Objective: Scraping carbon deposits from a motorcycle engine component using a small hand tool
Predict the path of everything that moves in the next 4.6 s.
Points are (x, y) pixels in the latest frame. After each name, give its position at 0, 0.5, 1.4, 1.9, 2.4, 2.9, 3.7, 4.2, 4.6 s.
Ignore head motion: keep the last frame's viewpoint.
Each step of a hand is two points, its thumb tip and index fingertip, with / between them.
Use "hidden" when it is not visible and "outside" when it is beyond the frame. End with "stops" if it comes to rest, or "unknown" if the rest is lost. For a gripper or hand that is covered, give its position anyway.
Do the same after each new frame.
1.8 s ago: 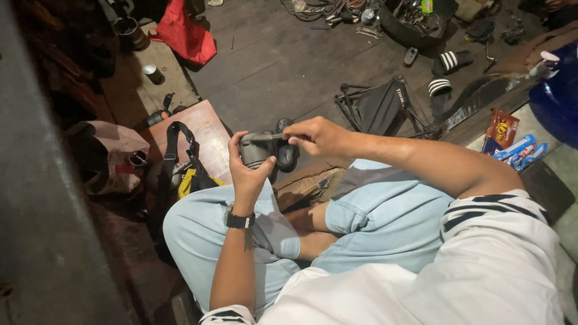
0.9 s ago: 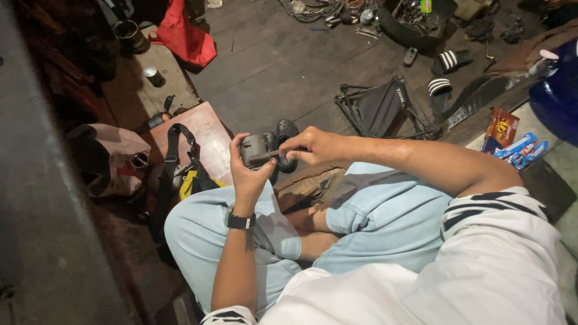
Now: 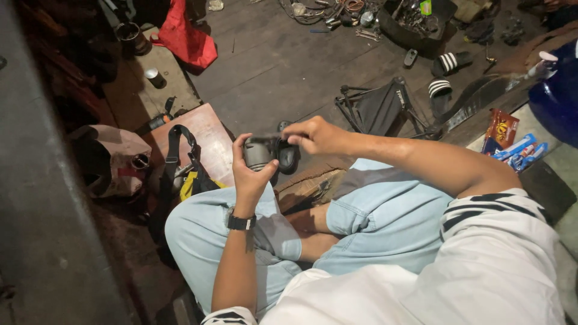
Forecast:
grey metal piston: (256, 153) (262, 152) (274, 155) (260, 151) stops
thin flat grey scraping tool: (267, 137) (267, 125) (263, 122) (262, 112) (268, 145) (271, 149) (270, 139) (270, 154) (271, 138)
left hand: (277, 162)/(250, 135) (286, 165)/(254, 132) (269, 157)/(270, 168) (263, 154)/(255, 130) (256, 153)/(238, 133) (267, 157)/(240, 132) (271, 162)/(244, 139) (264, 159)/(243, 136) (262, 158)/(244, 136)
right hand: (290, 140)/(282, 135) (282, 141)/(281, 132) (277, 156)/(277, 139) (289, 124)/(277, 120) (288, 148)/(281, 142) (288, 150)/(278, 144) (292, 139)/(285, 135) (292, 154)/(285, 150) (292, 140)/(286, 135)

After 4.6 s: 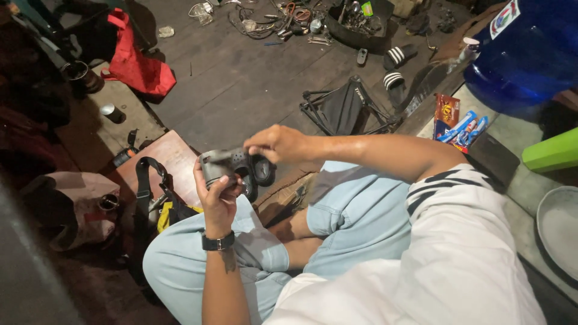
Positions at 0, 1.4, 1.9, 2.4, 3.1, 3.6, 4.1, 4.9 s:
thin flat grey scraping tool: (228, 153) (222, 152) (224, 156) (226, 168) (227, 163) (230, 158) (230, 152) (240, 144)
left hand: (224, 176)/(202, 156) (230, 181)/(190, 153) (233, 178)/(190, 151) (229, 174)/(192, 151) (233, 177)/(195, 152) (227, 173)/(199, 153) (229, 175)/(200, 153) (235, 178)/(207, 150)
right hand: (251, 152)/(243, 148) (244, 149)/(236, 147) (248, 153)/(242, 149) (249, 163)/(240, 159) (249, 160)/(241, 155) (252, 155)/(244, 151) (250, 151)/(242, 146) (261, 134)/(245, 136)

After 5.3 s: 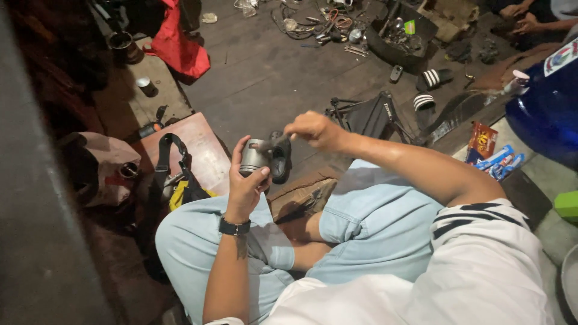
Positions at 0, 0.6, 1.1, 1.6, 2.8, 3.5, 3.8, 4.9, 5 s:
thin flat grey scraping tool: (275, 141) (278, 139) (279, 143) (270, 160) (274, 161) (273, 162) (277, 152) (279, 140) (285, 139)
left hand: (268, 167)/(247, 136) (268, 167)/(245, 137) (267, 166)/(243, 138) (270, 169)/(246, 138) (277, 172)/(253, 137) stops
right hand: (293, 135)/(282, 131) (293, 133)/(286, 129) (293, 137)/(286, 131) (287, 153)/(281, 149) (287, 152)/(282, 148) (286, 153)/(280, 149) (292, 143)/(287, 139) (296, 134)/(289, 130) (300, 134)/(293, 129)

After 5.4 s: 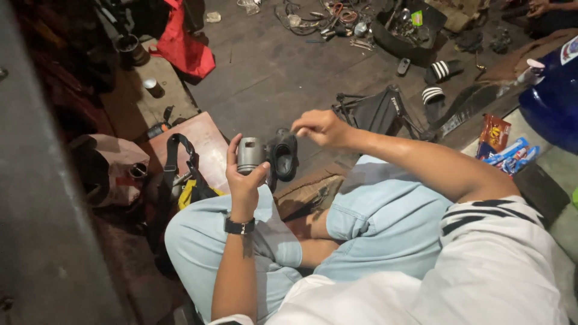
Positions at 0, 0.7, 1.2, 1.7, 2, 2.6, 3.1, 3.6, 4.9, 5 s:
grey metal piston: (250, 155) (257, 156) (251, 156) (262, 159) (266, 160) (268, 161) (265, 161) (264, 163) (259, 159) (260, 159)
thin flat grey scraping tool: (283, 138) (283, 151) (283, 140) (275, 154) (277, 145) (272, 147) (271, 151) (270, 151) (268, 155) (270, 141)
left hand: (269, 164)/(239, 137) (275, 167)/(247, 136) (270, 165)/(238, 137) (281, 169)/(248, 138) (287, 172)/(258, 139) (285, 172)/(263, 138) (279, 173)/(255, 140) (278, 175)/(257, 142) (279, 168)/(246, 138) (279, 169)/(248, 138)
right hand: (299, 133)/(291, 130) (299, 142)/(292, 137) (298, 133)/(291, 132) (293, 148)/(285, 143) (294, 141)/(286, 136) (291, 142)/(287, 139) (291, 146)/(282, 144) (291, 147)/(283, 145) (286, 157)/(281, 154) (289, 143)/(285, 140)

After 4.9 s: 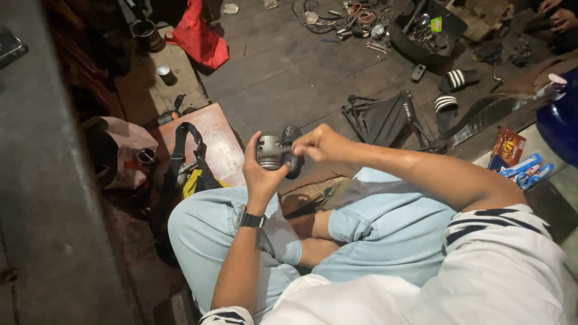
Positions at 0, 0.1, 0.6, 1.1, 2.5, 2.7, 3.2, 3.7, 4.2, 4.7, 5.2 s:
grey metal piston: (269, 153) (270, 153) (269, 152) (270, 154) (268, 154) (268, 154) (275, 154) (279, 158) stops
thin flat grey scraping tool: (278, 150) (280, 136) (276, 158) (279, 142) (274, 151) (285, 139) (287, 128) (288, 142) (286, 157) (283, 166) (285, 154)
left hand: (288, 163)/(258, 131) (288, 164)/(260, 131) (287, 164)/(259, 132) (286, 166)/(261, 133) (286, 166)/(261, 132) (286, 166)/(260, 131) (289, 168)/(269, 133) (292, 173)/(277, 134) stops
right hand: (296, 153)/(291, 149) (300, 139)/(296, 136) (296, 157)/(290, 155) (298, 144)/(293, 145) (297, 151)/(289, 145) (305, 140)/(297, 136) (306, 127)/(303, 123) (306, 135)/(298, 129) (300, 148)/(295, 144) (296, 156)/(292, 151) (300, 144)/(295, 140)

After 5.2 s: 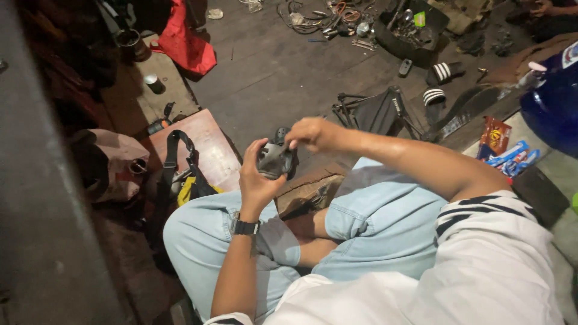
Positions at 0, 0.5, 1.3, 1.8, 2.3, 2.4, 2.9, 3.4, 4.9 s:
thin flat grey scraping tool: (276, 155) (280, 161) (275, 157) (279, 142) (277, 135) (276, 138) (281, 137) (274, 155) (271, 143)
left hand: (285, 174)/(267, 137) (283, 173)/(263, 137) (281, 172)/(261, 136) (281, 172)/(260, 137) (281, 172)/(258, 138) (281, 171)/(256, 137) (282, 172)/(260, 136) (282, 172)/(262, 138) (280, 171)/(254, 137)
right hand: (290, 145)/(285, 142) (293, 153)/(287, 150) (292, 149)/(285, 145) (295, 136)/(290, 133) (295, 134)/(291, 130) (295, 138)/(289, 136) (297, 131)/(294, 131) (291, 148)/(287, 146) (290, 143)/(286, 142)

